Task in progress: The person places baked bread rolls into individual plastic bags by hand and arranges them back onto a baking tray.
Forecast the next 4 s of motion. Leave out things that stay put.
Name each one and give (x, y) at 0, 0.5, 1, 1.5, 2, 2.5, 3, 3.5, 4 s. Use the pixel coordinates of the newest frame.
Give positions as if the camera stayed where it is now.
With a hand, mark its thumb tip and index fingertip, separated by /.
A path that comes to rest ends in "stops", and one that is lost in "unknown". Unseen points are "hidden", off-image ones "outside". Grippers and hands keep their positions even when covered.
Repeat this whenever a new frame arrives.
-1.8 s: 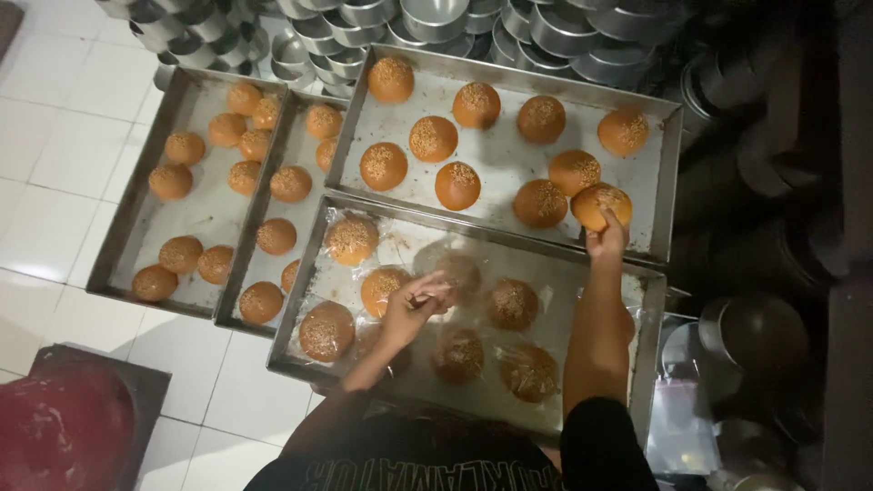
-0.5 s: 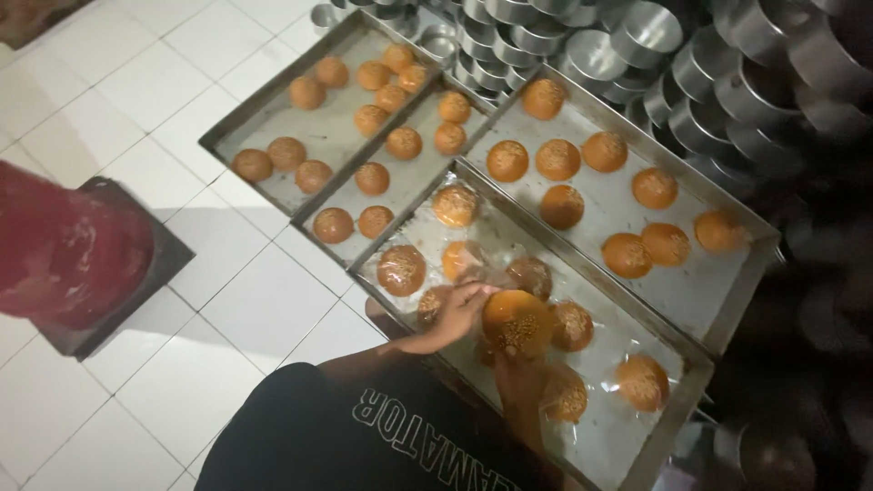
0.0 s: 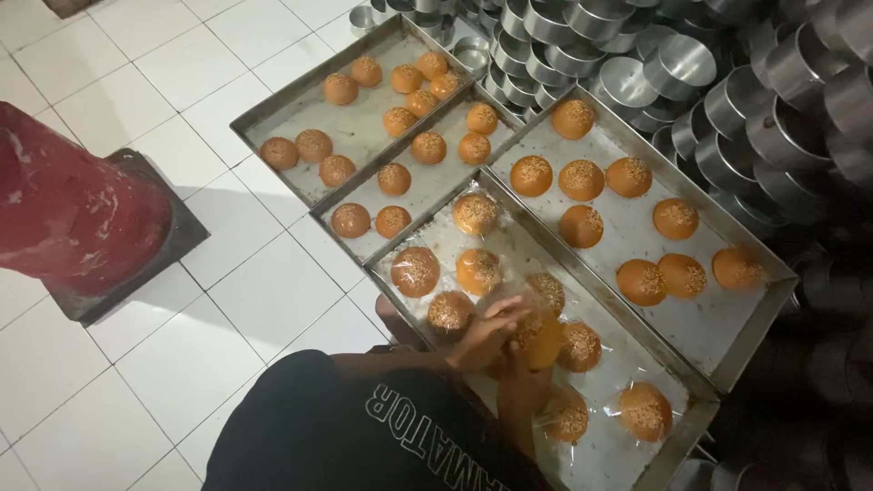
sesame bread roll: (537, 338) (520, 331) (519, 327) (520, 312) (530, 326) (543, 338) (527, 342) (551, 324) (561, 313)
clear plastic bag: (516, 308) (512, 303) (508, 310) (518, 299) (533, 304) (543, 312) (534, 319) (557, 310) (568, 301)
left hand: (510, 326)/(527, 313) (504, 314)/(515, 299) (502, 312)/(516, 300) (508, 302)/(522, 289) (517, 332)/(541, 317) (534, 329)/(553, 321) (526, 329)/(541, 324) (553, 309)/(570, 310) (570, 331)/(586, 322)
right hand: (513, 345)/(530, 334) (506, 346)/(522, 325) (512, 336)/(529, 307) (529, 324)/(542, 300) (534, 334)/(539, 324) (554, 347)/(561, 331) (539, 334)/(544, 321) (531, 332)/(583, 307) (566, 319)/(598, 304)

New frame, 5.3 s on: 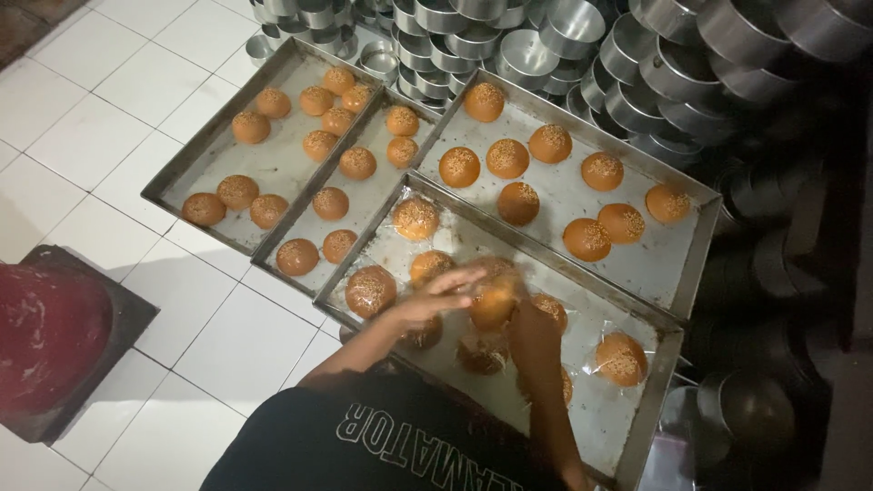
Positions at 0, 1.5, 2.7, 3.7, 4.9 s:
sesame bread roll: (492, 300) (502, 294) (475, 312) (467, 336) (491, 322)
clear plastic bag: (492, 291) (507, 276) (481, 301) (468, 326) (495, 313)
left hand: (472, 299)/(486, 274) (470, 273)/(480, 269) (461, 279)/(471, 271) (473, 319)/(488, 292) (486, 287)/(501, 287)
right hand: (513, 310)/(515, 292) (552, 299)/(561, 284) (520, 301)/(534, 284) (483, 307)/(493, 297) (514, 279)/(529, 270)

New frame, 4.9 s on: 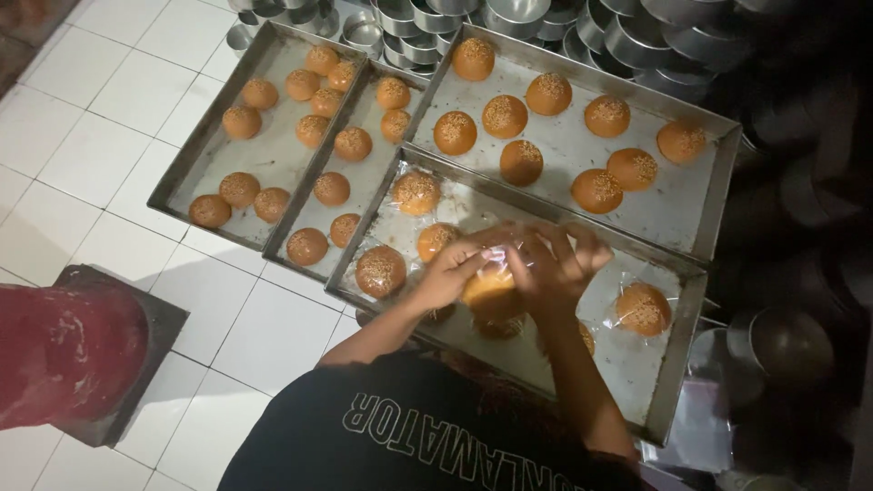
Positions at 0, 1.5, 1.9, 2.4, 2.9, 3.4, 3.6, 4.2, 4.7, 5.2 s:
sesame bread roll: (494, 289) (497, 297) (489, 296) (473, 280) (508, 266) (503, 292) (505, 301) (508, 327) (509, 328) (507, 320)
clear plastic bag: (496, 280) (499, 285) (494, 284) (478, 268) (510, 248) (507, 276) (508, 288) (508, 319) (512, 325) (509, 318)
left hand: (487, 254)/(502, 251) (484, 268)/(507, 259) (465, 247)/(484, 225) (442, 234)/(457, 204) (471, 221)/(488, 186) (475, 243)/(485, 251) (479, 252)/(494, 250) (478, 271)/(495, 267) (471, 271)/(475, 276) (473, 291)/(446, 277)
right hand: (509, 242)/(523, 231) (561, 256)/(565, 246) (656, 237)/(647, 246) (673, 259)/(676, 262) (551, 239)/(559, 246) (558, 269)/(567, 265) (567, 284)/(568, 271) (580, 317)/(570, 294) (590, 316)/(584, 318) (588, 312)/(591, 320)

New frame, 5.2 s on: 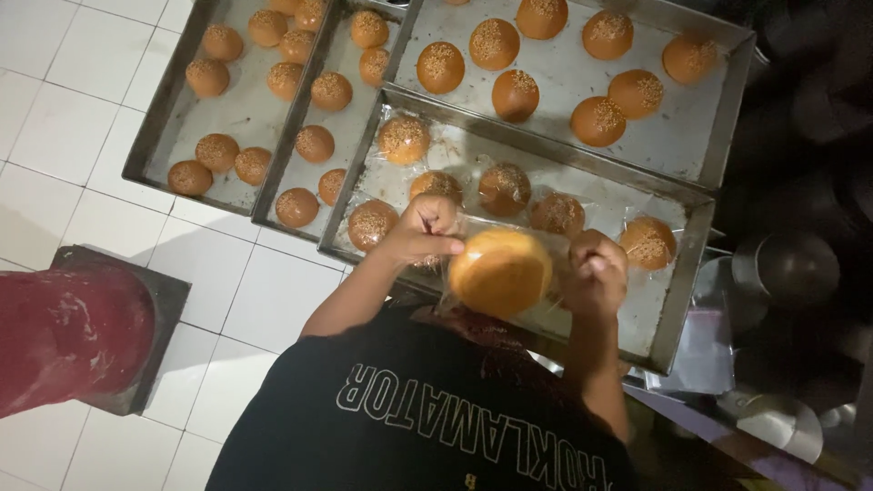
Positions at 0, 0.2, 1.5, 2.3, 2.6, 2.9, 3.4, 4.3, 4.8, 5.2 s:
sesame bread roll: (499, 273) (493, 278) (515, 228) (545, 209) (569, 200) (651, 155) (644, 139) stops
clear plastic bag: (502, 270) (496, 275) (515, 225) (546, 207) (569, 198) (651, 155) (644, 139) stops
left hand: (461, 245)/(431, 234) (448, 252)/(425, 234) (489, 214)/(526, 217) (513, 177)/(512, 199) (537, 173)/(533, 187) (633, 133)/(645, 125) (630, 148)/(627, 139) (519, 266)/(529, 256) (442, 315)/(458, 308) (436, 292)/(448, 285)
right hand: (585, 256)/(588, 264) (552, 268)/(583, 266) (552, 232)/(553, 205) (592, 200)/(566, 191) (614, 190)/(590, 186) (671, 171)/(687, 160) (668, 132)/(690, 133) (669, 289)/(672, 283) (614, 368)/(623, 364) (515, 359)/(523, 346)

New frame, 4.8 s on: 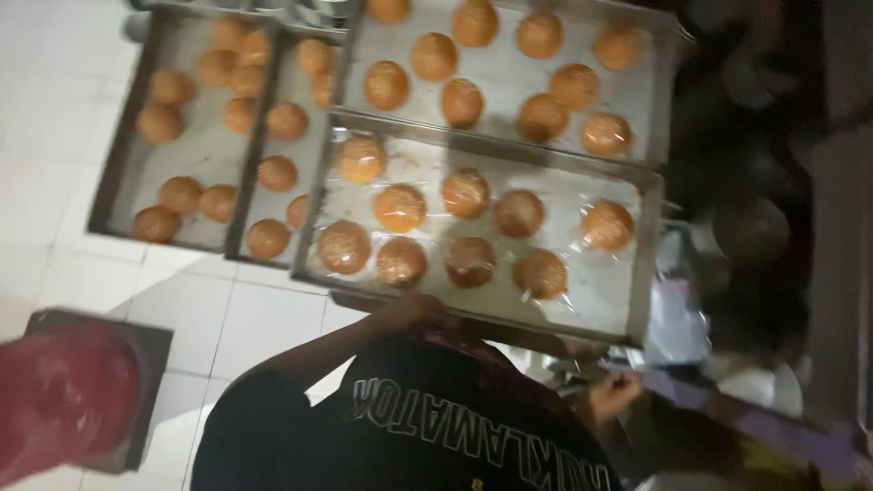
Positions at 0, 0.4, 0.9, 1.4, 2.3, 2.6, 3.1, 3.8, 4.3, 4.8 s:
clear plastic bag: hidden hidden hidden hidden (441, 247) (454, 247) (405, 200) (444, 240) (437, 266) (453, 279)
left hand: (437, 333)/(453, 324) (429, 310)/(440, 302) (435, 309)/(439, 307) (435, 307)/(438, 303) (401, 265)/(407, 264) (399, 222)/(405, 214) (372, 179)/(368, 170) (441, 263)/(432, 215) (420, 264)/(423, 252) (430, 282)/(432, 268)
right hand: (612, 371)/(621, 367) (514, 371)/(520, 357) (434, 332)/(428, 316) (436, 317)/(438, 317) (491, 243)/(488, 258) (514, 196)/(504, 199) (465, 221)/(456, 202) (457, 239)/(448, 231) (450, 257)/(452, 248) (459, 272)/(457, 265)

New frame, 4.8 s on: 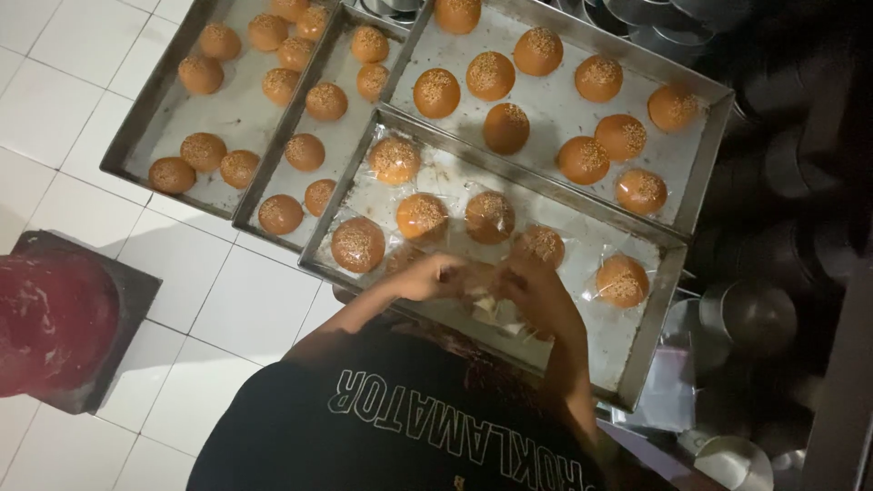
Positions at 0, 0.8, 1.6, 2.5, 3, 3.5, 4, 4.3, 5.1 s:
sesame bread roll: (582, 160) (582, 160) (582, 160) (574, 148) (599, 146) (536, 227) (516, 267) (497, 270) (483, 288)
clear plastic bag: (488, 293) (486, 231) (491, 242) (492, 244) (491, 227) (495, 247) (492, 241) (492, 238) (465, 256)
left hand: (462, 292)/(466, 279) (472, 250)/(476, 227) (467, 242)/(481, 231) (459, 244)/(473, 227) (461, 227)/(475, 209) (487, 230)/(495, 202) (482, 272)/(498, 241) (472, 269)/(491, 235) (471, 282)/(484, 258)
right hand: (498, 288)/(497, 281) (478, 284)/(467, 275) (603, 163)/(596, 168) (575, 154)/(582, 153) (624, 176)/(603, 150) (539, 257)/(547, 204) (506, 286)/(514, 237) (491, 283)/(501, 249) (474, 296)/(492, 264)

